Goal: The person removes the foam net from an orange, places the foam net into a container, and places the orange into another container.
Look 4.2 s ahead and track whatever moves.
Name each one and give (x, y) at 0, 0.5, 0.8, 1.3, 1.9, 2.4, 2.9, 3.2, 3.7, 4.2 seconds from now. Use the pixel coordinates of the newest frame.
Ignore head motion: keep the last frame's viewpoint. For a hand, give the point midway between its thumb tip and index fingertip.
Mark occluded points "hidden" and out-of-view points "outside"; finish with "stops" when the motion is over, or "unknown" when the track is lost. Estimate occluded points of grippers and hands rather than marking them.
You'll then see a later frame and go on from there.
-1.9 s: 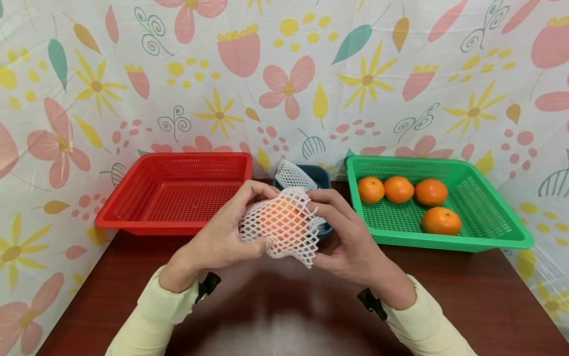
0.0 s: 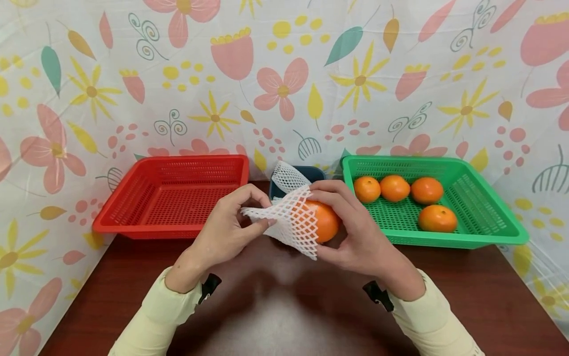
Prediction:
orange: (317, 222) (343, 197) (365, 183) (383, 175) (396, 171) (398, 171) (389, 174) (387, 172) (373, 184) (368, 196)
white foam net: (290, 222) (284, 197) (284, 192) (295, 191) (300, 192) (304, 207) stops
left hand: (280, 216) (271, 201) (273, 199) (286, 200) (293, 200) (306, 210) (307, 211) (305, 215) (306, 213) (306, 210)
right hand: (316, 223) (343, 199) (364, 182) (384, 174) (399, 168) (399, 168) (389, 170) (384, 170) (373, 186) (369, 202)

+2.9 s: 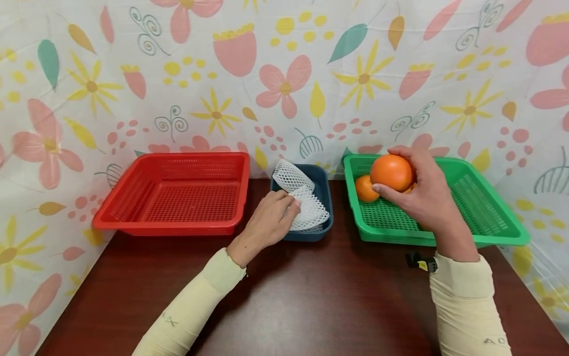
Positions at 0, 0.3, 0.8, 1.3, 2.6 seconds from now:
orange: (391, 174) (390, 172) (375, 184) (369, 196) hidden
right hand: (392, 170) (387, 170) (374, 185) (370, 201) unknown

